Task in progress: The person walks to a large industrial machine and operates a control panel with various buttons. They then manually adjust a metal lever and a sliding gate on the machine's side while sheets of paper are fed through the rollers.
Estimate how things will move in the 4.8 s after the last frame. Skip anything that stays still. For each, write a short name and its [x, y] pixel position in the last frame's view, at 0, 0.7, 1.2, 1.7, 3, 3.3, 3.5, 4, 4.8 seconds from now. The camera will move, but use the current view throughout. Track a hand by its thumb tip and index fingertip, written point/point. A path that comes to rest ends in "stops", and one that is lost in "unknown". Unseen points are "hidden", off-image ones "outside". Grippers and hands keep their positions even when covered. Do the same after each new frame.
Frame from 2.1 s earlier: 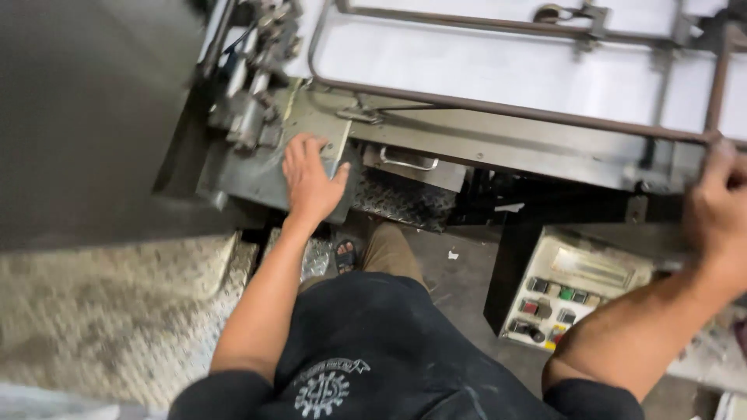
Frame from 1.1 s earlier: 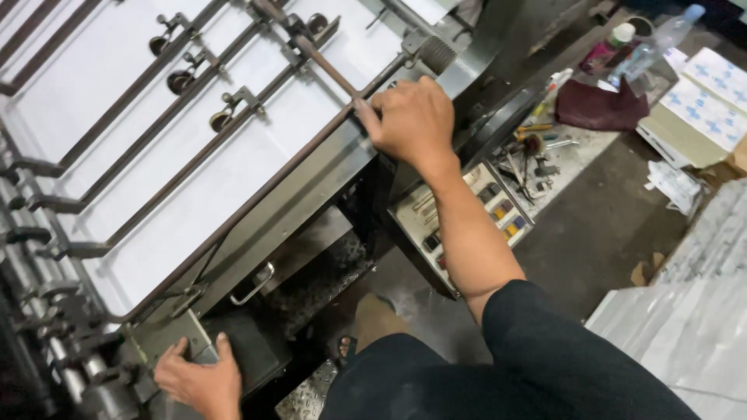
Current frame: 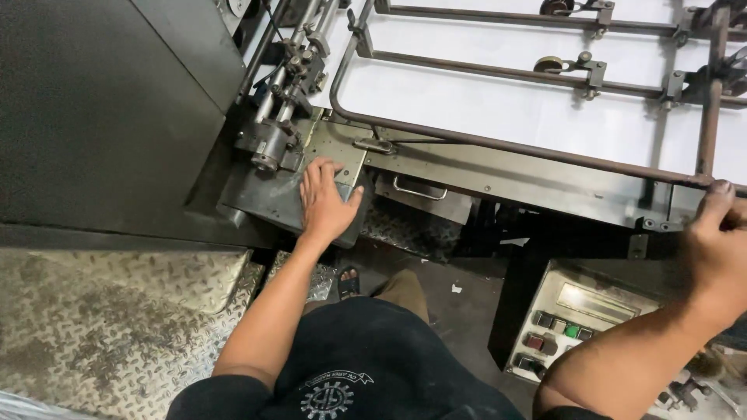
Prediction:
right hand: [722, 186]/[699, 216] [715, 195]/[710, 193] unknown

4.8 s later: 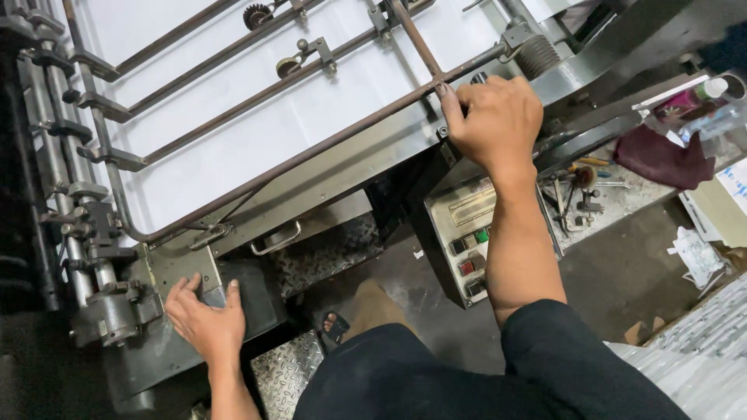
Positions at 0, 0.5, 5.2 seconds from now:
left hand: [235, 287]/[196, 280] [230, 286]/[194, 283] [216, 285]/[175, 282]

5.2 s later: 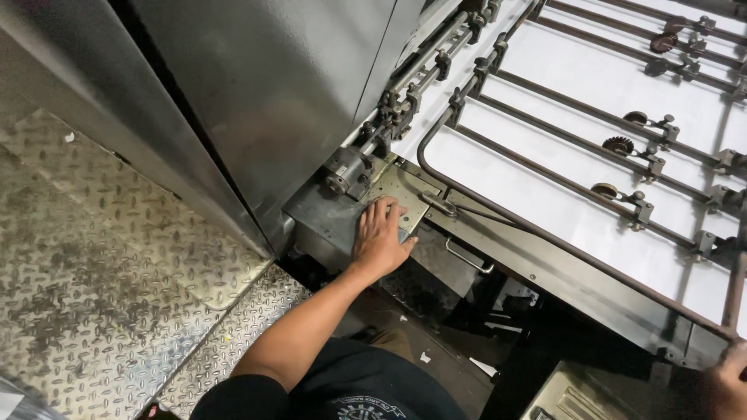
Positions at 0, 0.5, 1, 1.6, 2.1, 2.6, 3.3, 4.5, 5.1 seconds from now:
left hand: [412, 239]/[402, 209] [411, 240]/[403, 210] [413, 243]/[405, 215] [423, 243]/[417, 213] [423, 243]/[417, 213] [416, 243]/[411, 213] [417, 244]/[410, 214] [402, 233]/[391, 207] [408, 235]/[399, 208]

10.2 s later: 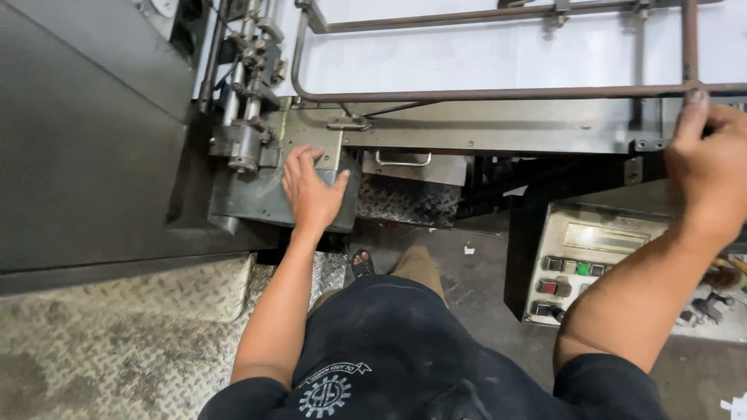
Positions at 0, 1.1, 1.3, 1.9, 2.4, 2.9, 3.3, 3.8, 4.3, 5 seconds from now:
right hand: [698, 112]/[691, 127] [695, 113]/[686, 133] [695, 111]/[686, 134] [707, 115]/[706, 124] [711, 109]/[713, 115] [701, 97]/[704, 124] [705, 98]/[699, 128] [705, 94]/[698, 123] [701, 93]/[693, 120] [696, 94]/[695, 117]

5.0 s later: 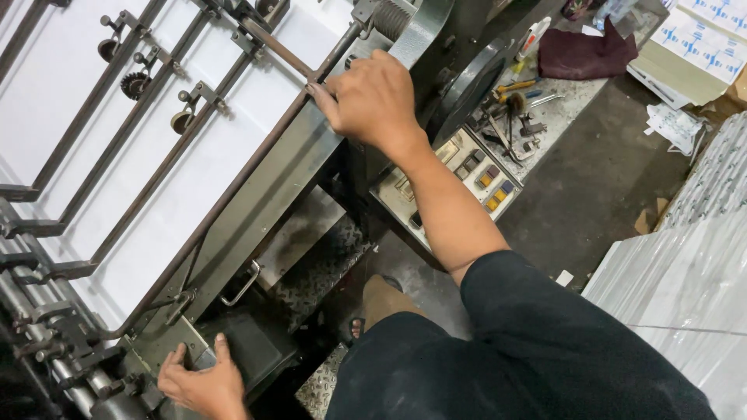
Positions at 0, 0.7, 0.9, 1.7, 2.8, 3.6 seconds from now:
right hand: [312, 91]/[335, 95] [314, 90]/[337, 94] [313, 90]/[336, 95] [331, 86]/[344, 88] [335, 78]/[365, 98] [347, 74]/[348, 71]

